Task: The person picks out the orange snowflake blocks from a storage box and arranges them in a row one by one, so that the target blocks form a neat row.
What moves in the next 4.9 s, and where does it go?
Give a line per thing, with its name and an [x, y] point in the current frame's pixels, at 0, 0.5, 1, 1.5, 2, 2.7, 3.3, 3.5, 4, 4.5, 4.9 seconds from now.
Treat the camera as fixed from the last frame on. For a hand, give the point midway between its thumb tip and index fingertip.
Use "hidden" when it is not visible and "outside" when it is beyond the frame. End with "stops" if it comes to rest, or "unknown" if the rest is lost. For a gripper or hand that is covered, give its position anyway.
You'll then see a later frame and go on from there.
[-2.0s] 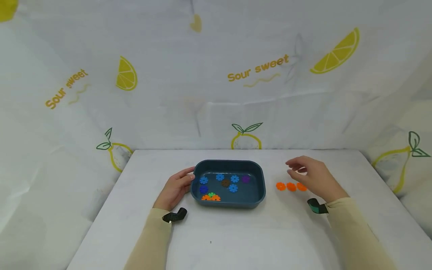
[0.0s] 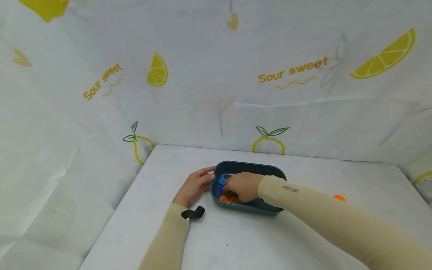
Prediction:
orange snowflake block: [233, 200] [232, 191] [236, 176] [258, 172] [292, 179] [340, 191] [354, 196] stops
right hand: [237, 200] [236, 195] [242, 179] [265, 174] [300, 182] [349, 195] [362, 201] stops

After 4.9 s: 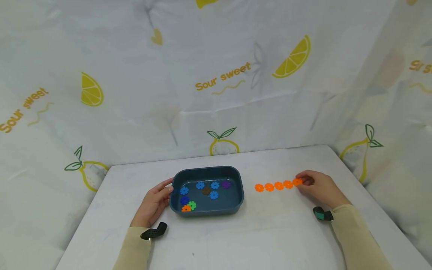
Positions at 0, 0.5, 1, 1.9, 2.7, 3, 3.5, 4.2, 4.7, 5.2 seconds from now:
right hand: [303, 184] [303, 184] [302, 184] [303, 185] [303, 184] [303, 184] [288, 176] [196, 192] [187, 205] [187, 209]

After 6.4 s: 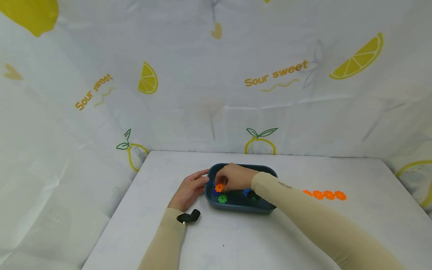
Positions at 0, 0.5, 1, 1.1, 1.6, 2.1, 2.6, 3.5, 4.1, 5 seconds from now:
orange snowflake block: [219, 187] [236, 177] [271, 172] [279, 172] [323, 181] [341, 187] [347, 190] stops
right hand: [224, 190] [241, 179] [278, 174] [287, 174] [330, 184] [349, 190] [356, 194] stops

